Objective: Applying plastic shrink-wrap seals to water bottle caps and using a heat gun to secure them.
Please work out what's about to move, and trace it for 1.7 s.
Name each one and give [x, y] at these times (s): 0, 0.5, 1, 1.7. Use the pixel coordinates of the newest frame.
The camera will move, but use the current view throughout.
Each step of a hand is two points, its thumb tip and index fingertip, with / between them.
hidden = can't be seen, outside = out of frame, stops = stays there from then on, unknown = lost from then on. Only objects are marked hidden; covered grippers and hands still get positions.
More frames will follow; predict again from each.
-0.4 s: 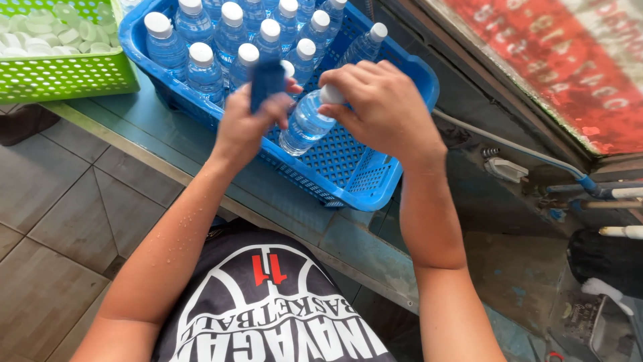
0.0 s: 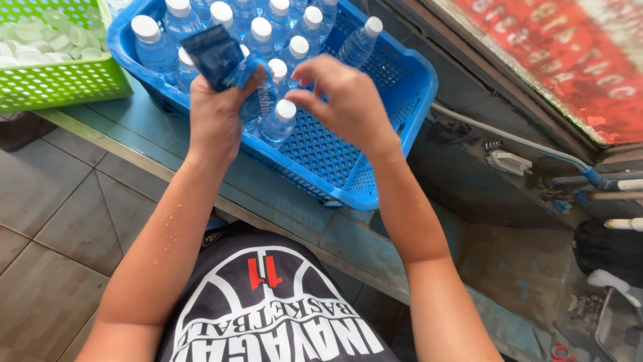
clear water bottle with white cap: [359, 44] [359, 44] [354, 53] [381, 71]
stack of dark blue plastic sleeves: [216, 58] [272, 38] [260, 58] hidden
single blue shrink-wrap sleeve: hidden [380, 24] [361, 36] [369, 71]
left hand: [261, 70]/[252, 77] [299, 43]/[304, 52] [285, 61]/[293, 75] [386, 96]/[373, 49]
right hand: [287, 97]/[297, 80] [382, 40]/[399, 40] [361, 21]/[375, 22] [385, 60]/[392, 47]

